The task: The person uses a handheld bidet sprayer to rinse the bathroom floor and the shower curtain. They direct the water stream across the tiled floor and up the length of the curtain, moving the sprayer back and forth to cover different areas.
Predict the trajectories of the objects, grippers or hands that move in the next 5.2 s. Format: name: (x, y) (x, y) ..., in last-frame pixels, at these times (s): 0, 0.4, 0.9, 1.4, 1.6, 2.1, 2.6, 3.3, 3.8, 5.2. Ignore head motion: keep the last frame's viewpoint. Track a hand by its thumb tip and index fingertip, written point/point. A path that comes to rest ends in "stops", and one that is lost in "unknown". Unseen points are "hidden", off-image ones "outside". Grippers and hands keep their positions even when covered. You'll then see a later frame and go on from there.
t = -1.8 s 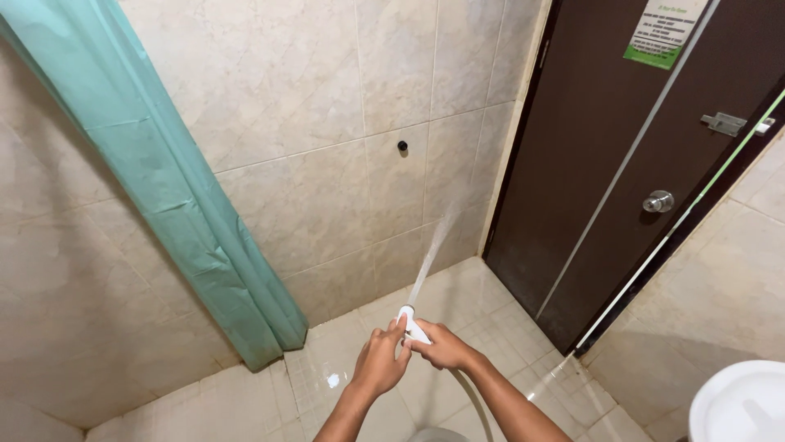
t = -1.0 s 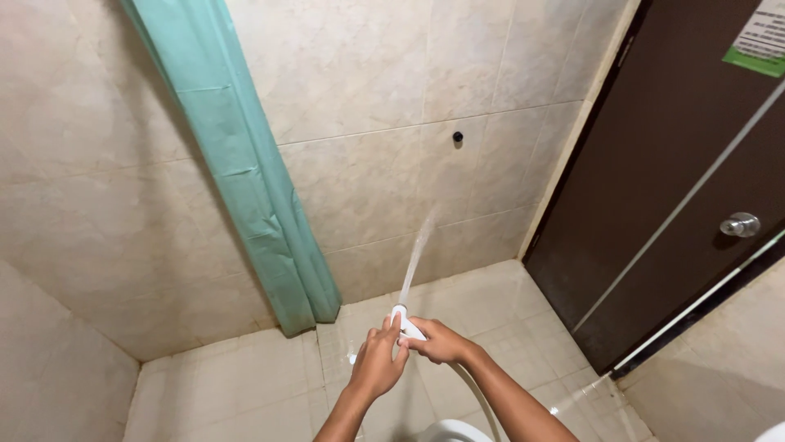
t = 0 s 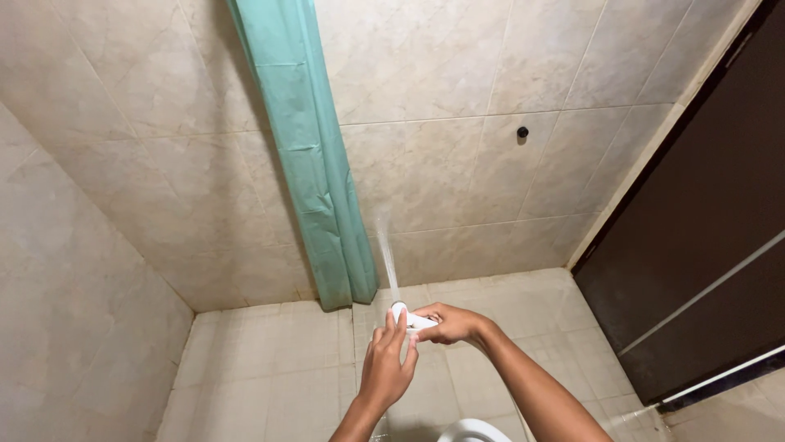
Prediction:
white handheld bidet sprayer with hose: (411, 319) (424, 316) (463, 311) (494, 306) (510, 299) (562, 292) (586, 291) (559, 288) (524, 290) (443, 303)
left hand: (413, 345)/(402, 309) (424, 341)/(415, 305) (459, 340)/(453, 301) (487, 336)/(483, 295) (501, 329)/(500, 287) (548, 322)/(554, 278) (570, 320)/(580, 277) (546, 318)/(551, 276) (516, 322)/(519, 284) (447, 338)/(437, 301)
right hand: (413, 339)/(409, 334) (424, 338)/(419, 330) (462, 335)/(458, 316) (492, 327)/(487, 300) (504, 320)/(505, 301) (552, 312)/(554, 289) (575, 310)/(578, 285) (552, 309)/(557, 285) (523, 311)/(524, 285) (449, 319)/(439, 293)

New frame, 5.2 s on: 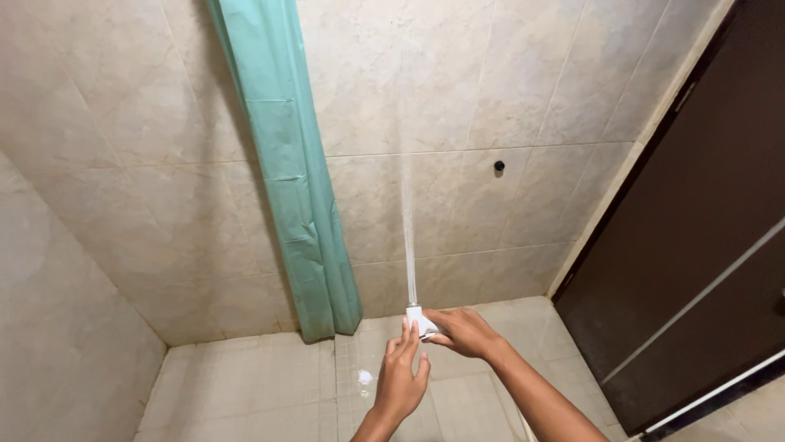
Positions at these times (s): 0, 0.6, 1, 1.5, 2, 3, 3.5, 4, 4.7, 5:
white handheld bidet sprayer with hose: (421, 323) (405, 335) (414, 340) (448, 339) (472, 332) (487, 316) (497, 334) (545, 367) outside outside
left hand: (425, 358)/(415, 321) (406, 364)/(397, 331) (413, 364)/(405, 334) (443, 364)/(439, 331) (464, 360)/(464, 322) (475, 330)/(483, 303) (481, 346)/(491, 318) (527, 371)/(544, 342) outside outside
right hand: (427, 339)/(417, 314) (407, 357)/(402, 340) (411, 360)/(405, 341) (443, 356)/(442, 336) (465, 349)/(464, 330) (478, 328)/(481, 318) (481, 344)/(497, 334) (527, 370)/(550, 366) outside outside

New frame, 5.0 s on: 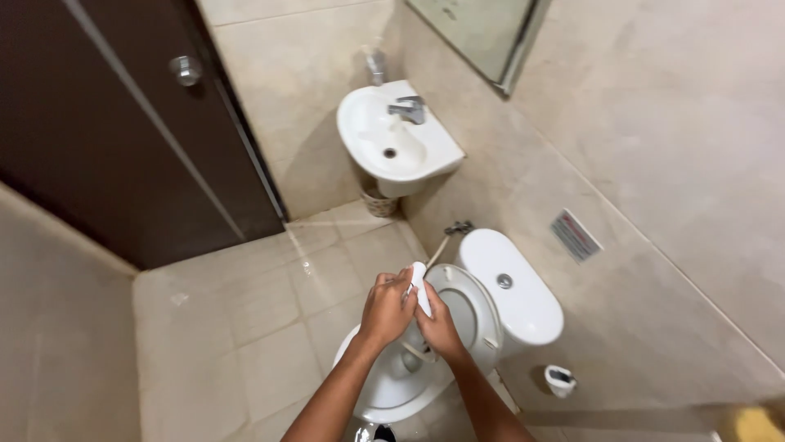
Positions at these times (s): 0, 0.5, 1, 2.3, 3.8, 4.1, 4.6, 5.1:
white handheld bidet sprayer with hose: (420, 286) (475, 310) (469, 360) (526, 429) (450, 361) (442, 354) (436, 338) (438, 336)
left hand: (415, 291)/(411, 267) (472, 314)/(470, 288) (461, 372)/(463, 340) outside/(525, 406) (448, 380)/(438, 343) (437, 376)/(429, 338) (428, 353)/(425, 319) (426, 347)/(429, 315)
right hand: (412, 300)/(412, 279) (464, 325)/(464, 300) (460, 375)/(463, 344) (512, 440)/(516, 408) (448, 376)/(440, 345) (437, 370)/(431, 341) (430, 352)/(428, 329) (430, 349)/(431, 328)

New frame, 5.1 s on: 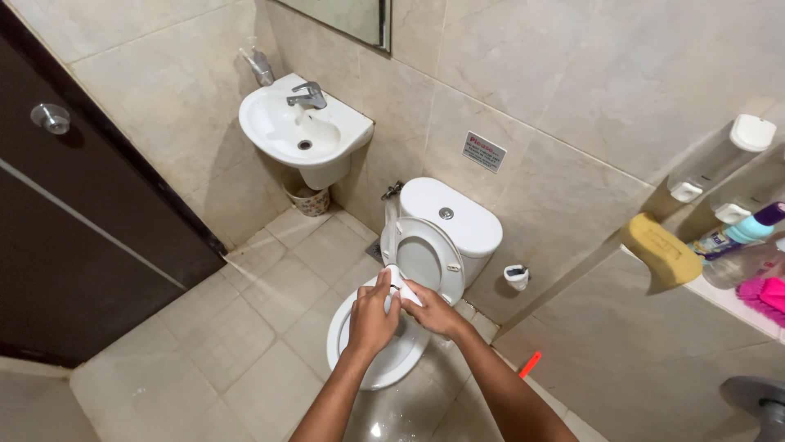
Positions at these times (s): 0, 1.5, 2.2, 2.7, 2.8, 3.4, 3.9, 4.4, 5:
white handheld bidet sprayer with hose: (401, 285) (451, 309) (485, 307) (515, 307) (524, 309) (590, 343) (623, 414) outside outside
left hand: (396, 298)/(387, 270) (446, 317)/(441, 289) (484, 316)/(479, 284) (516, 317)/(519, 286) (523, 318)/(531, 289) (575, 352)/(607, 332) (602, 420)/(632, 400) outside outside
right hand: (399, 299)/(392, 282) (444, 322)/(441, 304) (472, 320)/(473, 300) (497, 324)/(501, 302) (503, 323)/(506, 304) (558, 350)/(568, 336) (598, 411)/(593, 399) outside outside

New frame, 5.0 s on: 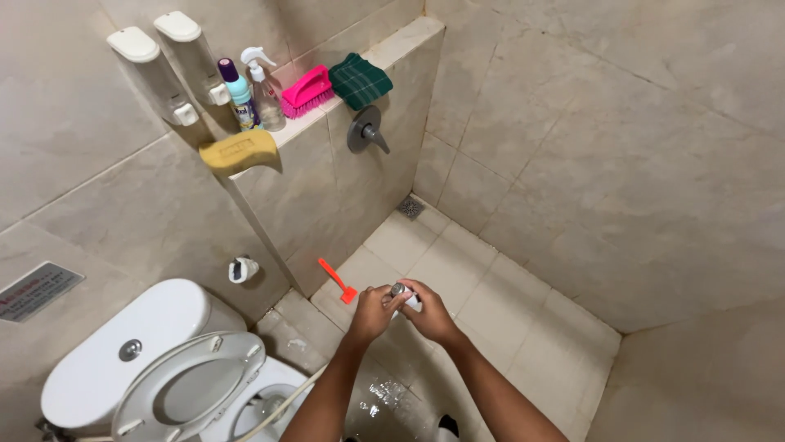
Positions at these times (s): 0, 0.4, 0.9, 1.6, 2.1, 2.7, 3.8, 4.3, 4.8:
white handheld bidet sprayer with hose: (406, 296) (420, 291) (422, 295) (410, 307) (387, 312) (362, 318) (407, 313) (415, 314) (415, 313)
left hand: (409, 295)/(399, 299) (427, 295)/(419, 284) (433, 318)/(417, 288) (423, 324)/(407, 302) (397, 323)/(380, 304) (374, 326)/(353, 315) (415, 323)/(399, 309) (417, 325)/(406, 304) (413, 325)/(411, 298)
right hand: (399, 305)/(399, 282) (412, 288)/(419, 286) (416, 287)/(426, 292) (406, 297)/(413, 293) (402, 322)/(386, 302) (379, 323)/(356, 305) (420, 322)/(405, 297) (427, 326)/(415, 298) (427, 326)/(419, 297)

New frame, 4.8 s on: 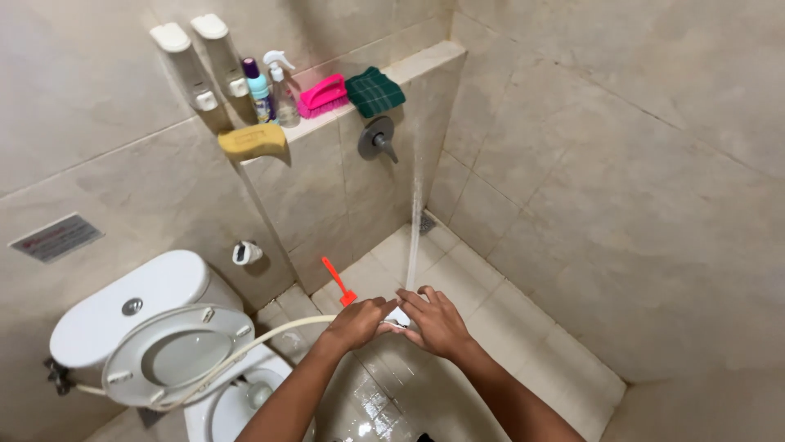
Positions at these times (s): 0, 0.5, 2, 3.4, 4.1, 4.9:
white handheld bidet sprayer with hose: (396, 318) (395, 309) (415, 358) outside outside outside
left hand: (394, 329)/(396, 303) (394, 323)/(395, 291) (410, 369)/(423, 337) outside outside outside
right hand: (406, 332)/(401, 302) (400, 322)/(399, 293) (419, 374)/(428, 348) outside outside outside

